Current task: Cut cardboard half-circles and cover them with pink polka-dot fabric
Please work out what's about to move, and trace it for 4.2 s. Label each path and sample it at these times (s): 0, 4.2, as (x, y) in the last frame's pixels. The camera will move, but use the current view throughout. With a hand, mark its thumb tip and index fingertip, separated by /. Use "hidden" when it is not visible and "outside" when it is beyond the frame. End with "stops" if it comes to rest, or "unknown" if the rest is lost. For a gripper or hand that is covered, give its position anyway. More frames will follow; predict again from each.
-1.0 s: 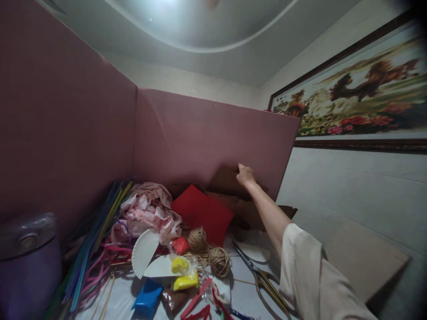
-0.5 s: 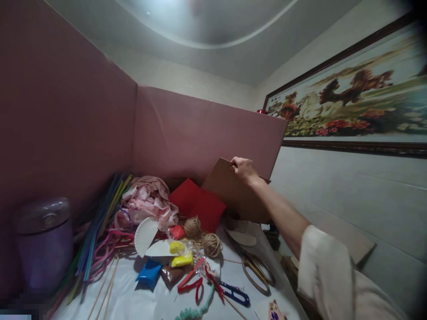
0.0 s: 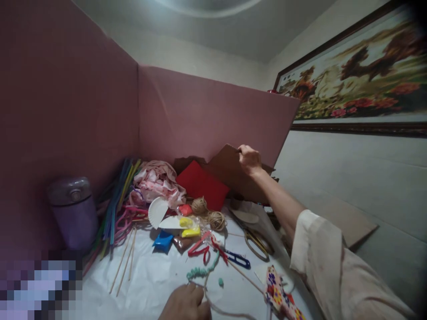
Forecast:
brown cardboard sheet: (235, 174) (198, 301)
right hand: (237, 152)/(238, 150) outside

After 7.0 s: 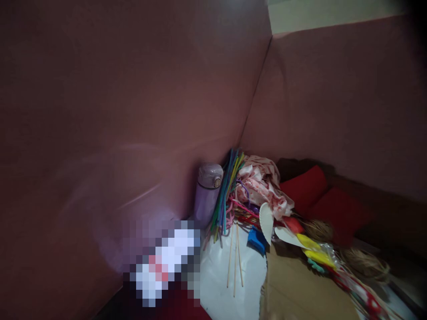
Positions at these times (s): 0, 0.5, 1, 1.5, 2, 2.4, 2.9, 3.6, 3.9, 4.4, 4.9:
white half paper plate: (266, 221) (266, 221) (266, 221) (266, 221) (269, 215) (273, 228) outside outside outside outside outside

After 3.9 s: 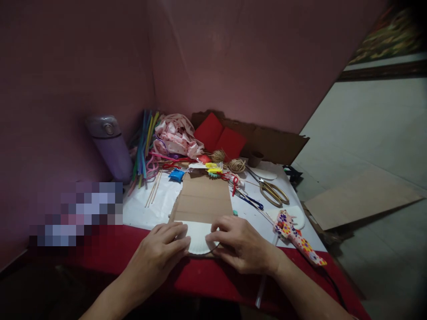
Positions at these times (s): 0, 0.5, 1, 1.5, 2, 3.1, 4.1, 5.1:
brown cardboard sheet: (203, 208) (203, 208) (203, 208) (203, 208) (203, 208) (192, 191) (204, 187) (208, 190)
white half paper plate: (199, 237) (199, 235) (199, 235) (199, 236) (195, 235) (187, 229) (201, 221) (201, 213)
left hand: (184, 247)/(192, 242) (188, 244)/(193, 239) (188, 245)/(194, 241) (187, 247)/(195, 242) (173, 221)/(169, 214) (171, 223)/(165, 194) (179, 209)/(177, 195) (202, 219)/(198, 211)
right hand: (218, 248)/(210, 246) (213, 249)/(211, 244) (209, 259)/(206, 257) (208, 259)/(209, 255) (208, 261)/(212, 258) (232, 209)/(214, 210) (229, 210)/(224, 193) (225, 208)/(222, 201)

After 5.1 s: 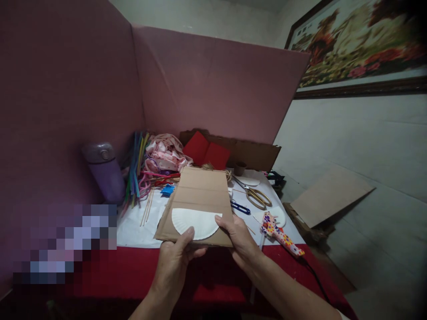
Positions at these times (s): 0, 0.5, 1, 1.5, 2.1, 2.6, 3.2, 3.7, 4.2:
brown cardboard sheet: (200, 201) (203, 199) (201, 195) (202, 196) (200, 200) (200, 196) (186, 192) (185, 187) (191, 194)
white half paper plate: (195, 223) (199, 220) (197, 218) (199, 218) (198, 222) (198, 220) (180, 217) (183, 213) (190, 226)
large gold-handled scissors: (251, 193) (251, 193) (251, 193) (251, 193) (251, 193) (251, 193) (248, 190) (282, 198) (238, 214)
left hand: (197, 227)/(193, 221) (199, 231)/(199, 244) (200, 227)/(198, 225) (201, 226)/(199, 227) (200, 221)/(189, 205) (200, 220)/(197, 209) (180, 219)/(176, 207) (183, 212)/(175, 201) (193, 223)/(191, 212)
right hand: (216, 215)/(213, 210) (218, 213)/(215, 207) (217, 210)/(215, 203) (219, 212)/(216, 206) (219, 214)/(215, 207) (220, 214)/(218, 202) (248, 191)/(249, 188) (271, 202)/(268, 199) (217, 217)/(228, 205)

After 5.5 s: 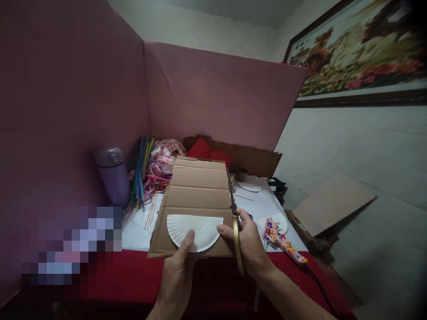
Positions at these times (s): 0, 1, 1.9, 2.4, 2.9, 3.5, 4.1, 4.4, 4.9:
brown cardboard sheet: (197, 203) (167, 178) (178, 179) (181, 183) (181, 186) (180, 186) (185, 186) (191, 187) (191, 185)
white half paper plate: (194, 232) (171, 200) (184, 197) (185, 202) (186, 209) (177, 213) (177, 214) (178, 209) (178, 209)
large gold-handled scissors: (236, 224) (232, 260) (221, 231) (221, 226) (223, 226) (226, 230) (236, 230) (240, 229) (240, 234)
left hand: (196, 230)/(192, 219) (180, 201)/(173, 198) (191, 197)/(184, 196) (192, 204)/(188, 203) (192, 212)/(185, 210) (181, 215)/(178, 215) (181, 214)/(173, 202) (180, 211)/(174, 205) (178, 209)/(172, 205)
right hand: (218, 225)/(226, 210) (237, 272)/(209, 257) (210, 230)/(208, 238) (212, 224)/(212, 236) (213, 224)/(211, 235) (221, 230)/(216, 241) (233, 238)/(224, 240) (246, 242)/(236, 244) (244, 250)/(239, 247)

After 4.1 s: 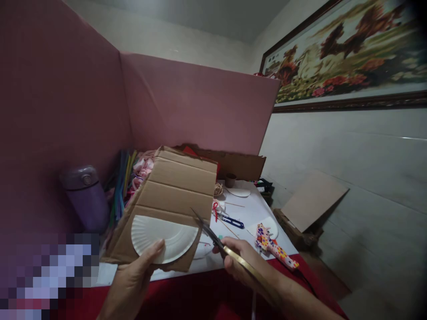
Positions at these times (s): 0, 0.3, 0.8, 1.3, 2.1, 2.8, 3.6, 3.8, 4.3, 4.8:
brown cardboard sheet: (170, 204) (177, 205) (177, 203) (178, 204) (178, 208) (179, 209) (180, 210) (181, 212) (179, 217) (174, 215)
white half paper plate: (162, 238) (163, 234) (163, 233) (163, 232) (161, 237) (161, 237) (162, 240) (163, 240) (160, 246) (153, 247)
large gold-handled scissors: (227, 250) (230, 251) (231, 255) (229, 255) (227, 262) (228, 266) (226, 269) (225, 270) (221, 278) (219, 271)
left hand: (167, 239)/(158, 225) (166, 236)/(159, 228) (163, 233)/(156, 229) (164, 232)/(160, 219) (164, 235)/(160, 217) (163, 235)/(158, 223) (165, 239)/(161, 222) (165, 240)/(162, 220) (162, 246)/(159, 225) (155, 246)/(152, 227)
right hand: (224, 260)/(216, 259) (237, 267)/(228, 264) (236, 275)/(232, 266) (233, 275)/(231, 268) (235, 285)/(227, 279) (233, 284)/(226, 281) (233, 294)/(230, 283) (232, 295)/(228, 285) (209, 309)/(227, 294) (220, 285)/(216, 288)

